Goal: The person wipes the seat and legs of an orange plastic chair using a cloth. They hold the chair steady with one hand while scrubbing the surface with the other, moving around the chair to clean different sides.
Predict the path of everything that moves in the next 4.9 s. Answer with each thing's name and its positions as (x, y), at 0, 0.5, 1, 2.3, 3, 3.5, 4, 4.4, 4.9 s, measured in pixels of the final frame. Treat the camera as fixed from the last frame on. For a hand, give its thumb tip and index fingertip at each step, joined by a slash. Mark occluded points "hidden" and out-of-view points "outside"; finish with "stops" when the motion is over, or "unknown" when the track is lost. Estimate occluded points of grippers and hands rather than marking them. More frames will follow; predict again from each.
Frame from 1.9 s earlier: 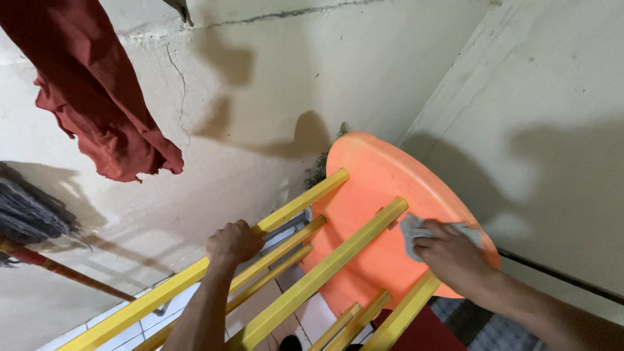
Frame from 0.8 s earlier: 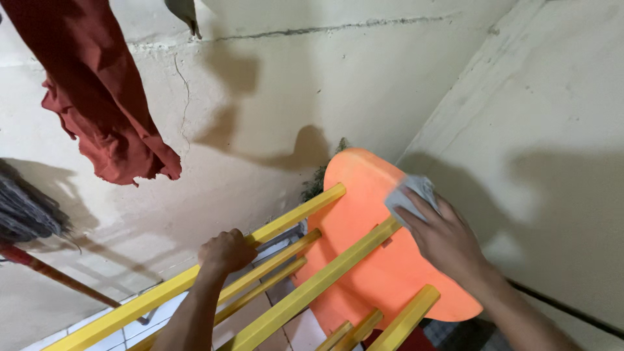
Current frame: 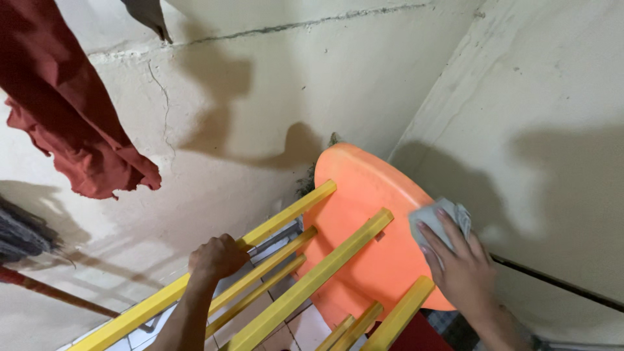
grey cleaning cloth: (438, 222) (413, 190) (436, 232) (397, 181) (406, 180) (399, 176) (345, 153) (380, 165) (358, 163)
left hand: (252, 249)/(230, 249) (246, 254)/(228, 248) (245, 247)/(228, 251) (247, 252)/(230, 248) (248, 250)/(231, 248) (238, 246)/(222, 265) (279, 231)/(246, 231) (275, 224)/(247, 228) (280, 221)/(255, 239)
right hand: (424, 249)/(421, 224) (408, 217)/(404, 191) (434, 265)/(419, 239) (391, 209)/(383, 182) (399, 208)/(393, 181) (398, 209)/(387, 179) (350, 162)/(338, 146) (386, 192)/(369, 169) (375, 189)/(352, 176)

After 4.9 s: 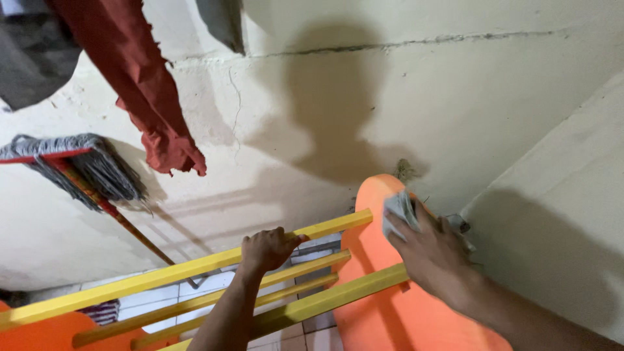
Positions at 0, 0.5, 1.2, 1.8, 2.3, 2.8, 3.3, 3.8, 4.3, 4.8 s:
grey cleaning cloth: (402, 213) (375, 199) (390, 235) (380, 217) (364, 192) (364, 190) (365, 195) (379, 213) (392, 226) (419, 248)
right hand: (410, 248)/(390, 223) (380, 226)/(378, 215) (408, 262)/(397, 259) (388, 231)/(383, 228) (382, 209)/(379, 204) (380, 203)/(378, 203) (387, 215)/(381, 212) (392, 229)/(387, 226) (405, 231)/(390, 229) (446, 266)/(430, 262)

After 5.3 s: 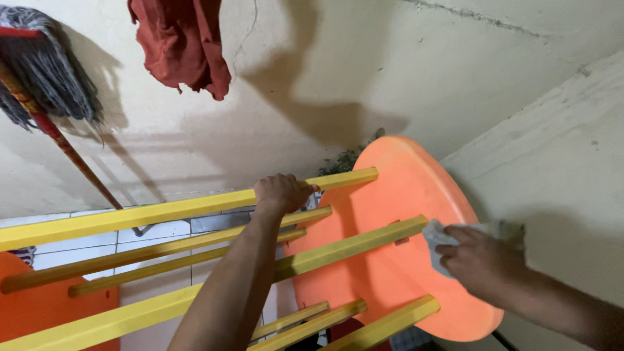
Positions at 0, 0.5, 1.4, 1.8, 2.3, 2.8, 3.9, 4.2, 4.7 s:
grey cleaning cloth: (453, 242) (445, 250) (438, 265) (470, 270) (465, 242) (451, 202) (433, 160) (471, 213) (444, 182)
left hand: (318, 188)/(292, 192) (319, 187)/(294, 191) (320, 187)/(293, 189) (319, 186)/(293, 187) (319, 186)/(293, 186) (321, 189)/(294, 187) (315, 187)/(291, 187) (303, 186)/(296, 185) (320, 201)/(297, 175)
right hand: (465, 267)/(450, 262) (445, 280)/(438, 273) (436, 292)/(432, 285) (461, 305)/(456, 295) (455, 279)/(437, 261) (455, 237)/(434, 213) (429, 171)/(422, 151) (453, 241)/(452, 206) (443, 200)/(437, 177)

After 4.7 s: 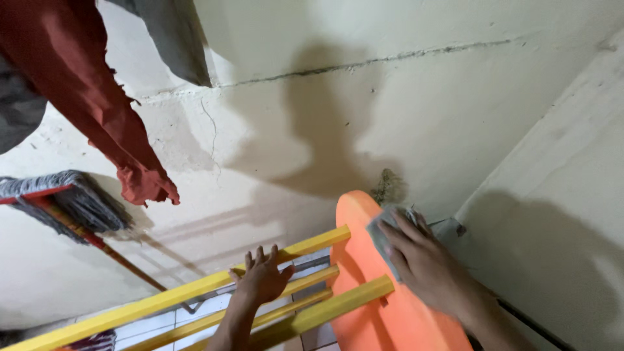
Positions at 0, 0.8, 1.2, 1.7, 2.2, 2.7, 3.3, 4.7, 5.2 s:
grey cleaning cloth: (392, 230) (369, 223) (348, 214) (382, 248) (384, 244) (352, 202) (356, 204) (403, 265) (429, 280)
left hand: (294, 267)/(273, 245) (315, 278)/(295, 298) (312, 279)/(296, 304) (312, 277)/(298, 304) (312, 279)/(299, 306) (311, 276)/(298, 306) (310, 277)/(299, 305) (308, 277)/(292, 307) (306, 275)/(290, 307)
right hand: (393, 251)/(386, 226) (368, 226)/(359, 208) (347, 208)/(340, 198) (380, 261)/(369, 234) (383, 253)/(375, 225) (351, 199)/(346, 186) (353, 203)/(346, 188) (410, 264)/(402, 246) (437, 285)/(420, 266)

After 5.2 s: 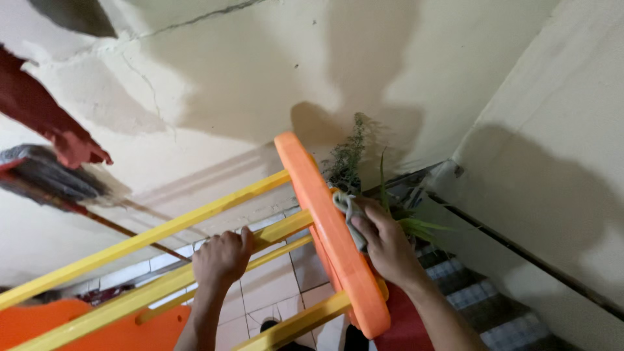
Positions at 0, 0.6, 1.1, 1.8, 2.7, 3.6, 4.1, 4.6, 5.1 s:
grey cleaning cloth: (351, 216) (358, 250) (359, 252) (369, 259) (351, 227) (313, 167) (312, 165) (319, 179) (318, 177)
left hand: (245, 226)/(237, 257) (261, 231)/(256, 238) (278, 218)/(263, 237) (274, 220)/(261, 243) (275, 222)/(262, 240) (278, 219)/(268, 245) (281, 218)/(269, 246) (279, 218)/(266, 242) (279, 216)/(266, 239)
right hand: (356, 220)/(345, 204) (354, 250)/(348, 241) (357, 254)/(351, 244) (369, 259)/(363, 245) (355, 229)/(345, 211) (309, 165)/(305, 163) (311, 163)/(307, 166) (320, 188)/(313, 174) (321, 185)/(314, 177)

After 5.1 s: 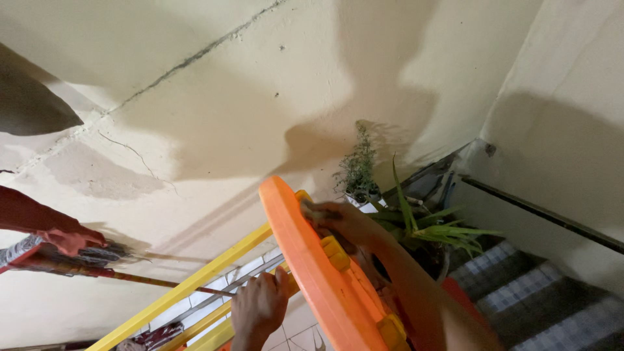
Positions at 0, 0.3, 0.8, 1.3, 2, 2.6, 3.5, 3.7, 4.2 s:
grey cleaning cloth: (316, 215) (353, 258) (373, 282) (380, 292) (390, 303) (392, 309) (383, 305) (369, 299) (382, 302)
right hand: (319, 224)/(312, 215) (337, 243)/(329, 236) (358, 268)/(349, 259) (363, 280)/(359, 275) (390, 295)/(364, 290) (393, 299)/(364, 301) (377, 293)/(345, 275) (358, 292)/(337, 275) (382, 298)/(353, 275)

